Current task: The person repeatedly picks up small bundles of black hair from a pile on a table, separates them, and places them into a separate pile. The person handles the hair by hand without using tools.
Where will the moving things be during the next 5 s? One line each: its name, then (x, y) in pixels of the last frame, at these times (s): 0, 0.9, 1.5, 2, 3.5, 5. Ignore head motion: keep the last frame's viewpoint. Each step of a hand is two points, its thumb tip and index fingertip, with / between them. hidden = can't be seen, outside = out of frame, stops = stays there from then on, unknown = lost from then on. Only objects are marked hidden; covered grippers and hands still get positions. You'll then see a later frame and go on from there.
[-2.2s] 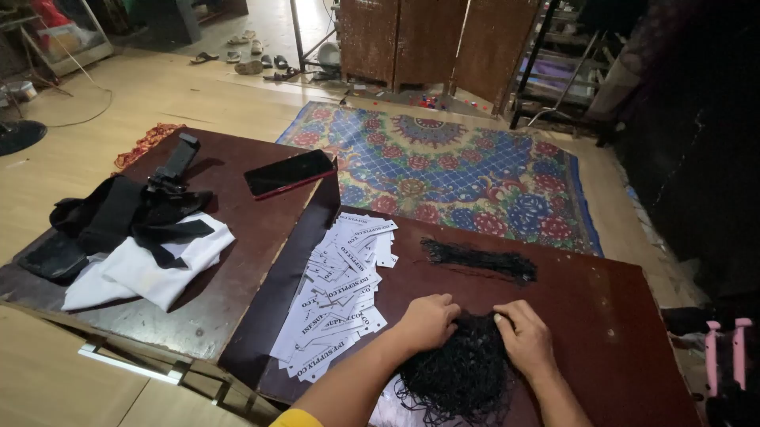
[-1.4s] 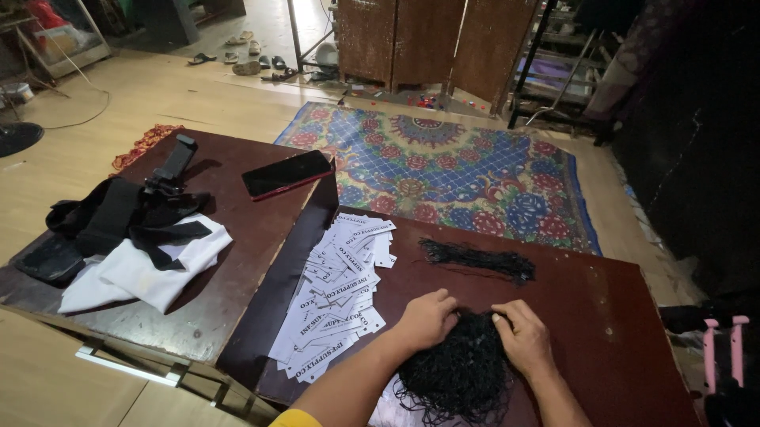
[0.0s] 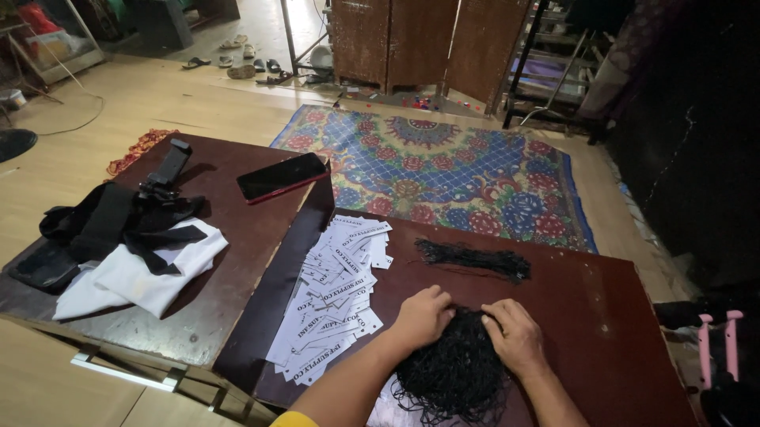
right hand: (486, 315)/(482, 307) (484, 317)/(477, 309) (468, 325)/(466, 319) (468, 323)/(468, 324) (483, 316)/(481, 314) (481, 316)/(479, 315)

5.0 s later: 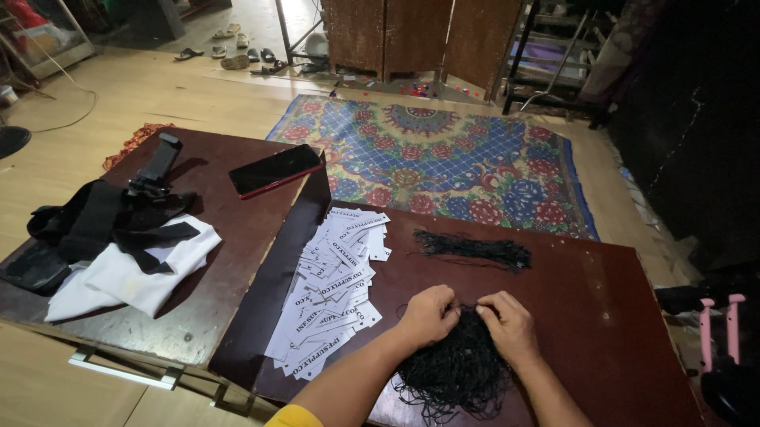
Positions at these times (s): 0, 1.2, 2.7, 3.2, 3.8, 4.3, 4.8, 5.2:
thin black hair strand: hidden (470, 299) (473, 296) (471, 295) (473, 300) (466, 284) stops
left hand: (457, 311)/(451, 309) (456, 304)/(449, 299) (446, 291)/(445, 291) (436, 280)/(434, 283) (450, 299)/(441, 302) (417, 269)/(414, 271) stops
right hand: (481, 306)/(479, 305) (490, 303)/(484, 292) (501, 303)/(500, 300) (508, 298)/(508, 296) (502, 300)/(501, 301) (513, 296)/(512, 296) (512, 296)/(513, 296) (516, 298)/(518, 291)

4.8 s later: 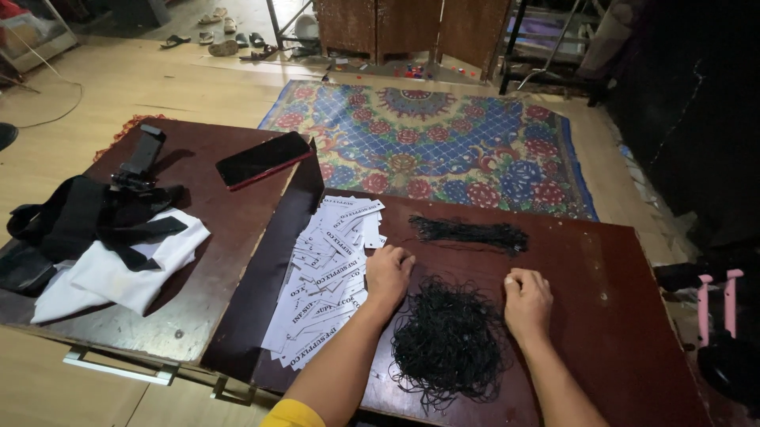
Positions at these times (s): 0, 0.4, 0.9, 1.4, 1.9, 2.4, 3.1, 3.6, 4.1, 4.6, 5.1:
thin black hair strand: (461, 268) (461, 269) (460, 267) (460, 264) (464, 262) (464, 265) (464, 263) (464, 250) (454, 246) hidden hidden
left hand: (412, 259)/(409, 259) (413, 261)/(409, 258) (413, 261)/(408, 260) (415, 265)/(410, 262) (407, 260)/(410, 254) (441, 282)/(438, 269) (451, 283)/(443, 255) (454, 289)/(446, 261) (453, 285)/(442, 257) (445, 280)/(433, 255) (449, 301)/(448, 277)
right hand: (509, 281)/(510, 280) (513, 282)/(515, 276) (512, 284)/(505, 275) (503, 284)/(501, 270) (518, 283)/(522, 266) (487, 288)/(488, 275) (485, 285)/(483, 268) (468, 272)/(474, 258) (465, 267)/(463, 254) (489, 276)/(492, 263) (472, 302)/(469, 291)

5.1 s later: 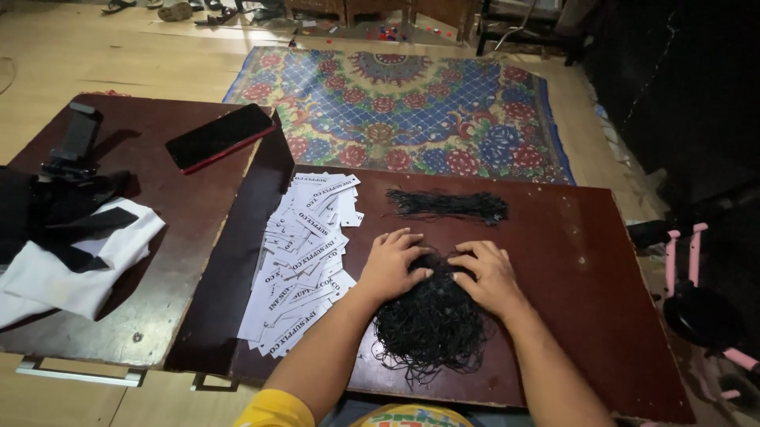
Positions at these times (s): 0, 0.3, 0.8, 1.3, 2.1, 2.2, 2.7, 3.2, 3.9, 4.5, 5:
thin black hair strand: hidden hidden hidden hidden hidden hidden (461, 263) (448, 272) (447, 264) (446, 269) (451, 259)
left hand: (431, 275)/(430, 251) (427, 272)/(426, 252) (425, 268)/(425, 251) (425, 269)/(424, 250) (446, 294)/(447, 267) (445, 292)/(443, 275) (444, 286)/(433, 283) (446, 283)/(446, 250) (445, 286)/(450, 249) (441, 279)/(439, 273) (433, 270)/(434, 271)
right hand: (454, 275)/(450, 264) (454, 272)/(453, 264) (458, 266)/(458, 266) (456, 265)/(452, 260) (452, 268)/(447, 265) (454, 266)/(452, 262) (481, 252)/(483, 246) (447, 275)/(450, 265) (452, 265)/(448, 260) (449, 264)/(457, 266) (476, 252)/(474, 250)

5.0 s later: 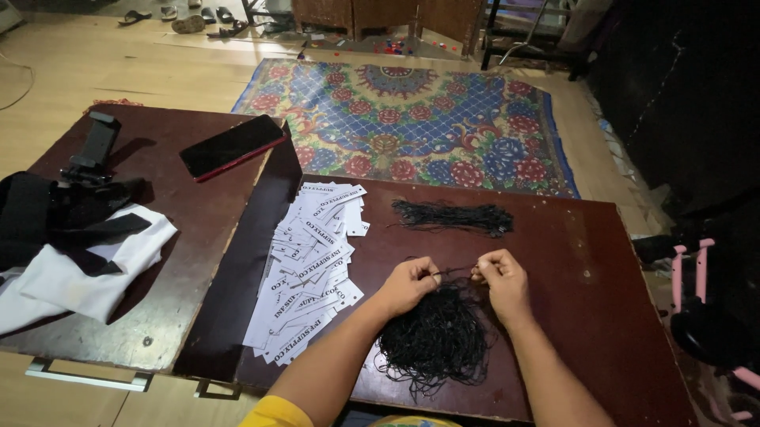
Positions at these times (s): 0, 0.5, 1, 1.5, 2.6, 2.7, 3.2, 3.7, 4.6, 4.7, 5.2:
thin black hair strand: (457, 269) (459, 275) (464, 268) (456, 279) (444, 259) (444, 260) (446, 257) (446, 255) (449, 256) (449, 256) (451, 250)
left hand: (439, 281)/(440, 281) (439, 285)/(436, 288) (438, 283)/(434, 289) (460, 298)/(455, 247) (402, 249)/(396, 250) (403, 250)/(397, 250) (402, 252)/(398, 247) (385, 252)/(392, 247) (426, 263)/(407, 239) (428, 262)/(407, 237) (446, 280)/(437, 249)
right hand: (482, 263)/(480, 261) (477, 267)/(482, 258) (494, 257)/(496, 251) (458, 277)/(457, 278) (488, 263)/(488, 258) (489, 264)/(488, 258) (491, 264)/(490, 257) (508, 262)/(505, 256) (482, 267)/(494, 249) (482, 266)/(494, 246) (462, 276)/(465, 253)

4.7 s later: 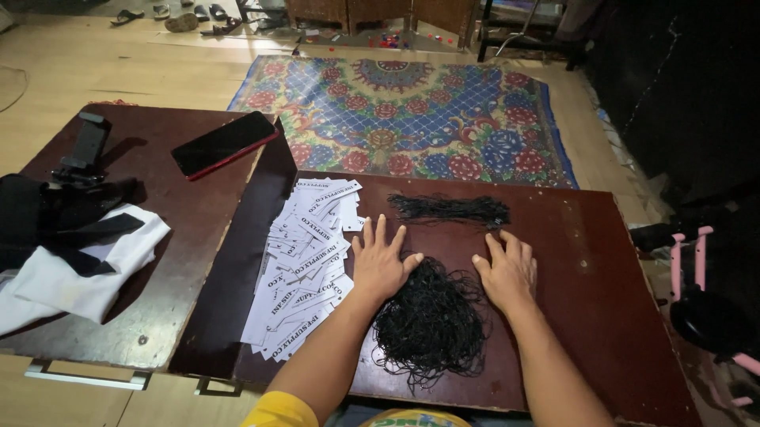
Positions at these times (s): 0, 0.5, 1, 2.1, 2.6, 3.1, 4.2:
thin black hair strand: (443, 249) (445, 243) (445, 229) hidden hidden hidden hidden
left hand: (422, 255)/(401, 231) (440, 272)/(431, 242) (447, 264)/(430, 236) (430, 260)/(420, 252) (421, 265)/(411, 260) (420, 276)/(412, 271) (433, 271)/(438, 258)
right hand: (476, 258)/(489, 238) (457, 269)/(460, 245) (455, 259)/(462, 238) (452, 281)/(454, 268) (448, 277)/(450, 273) (451, 278)/(455, 273) (437, 278)/(436, 266)

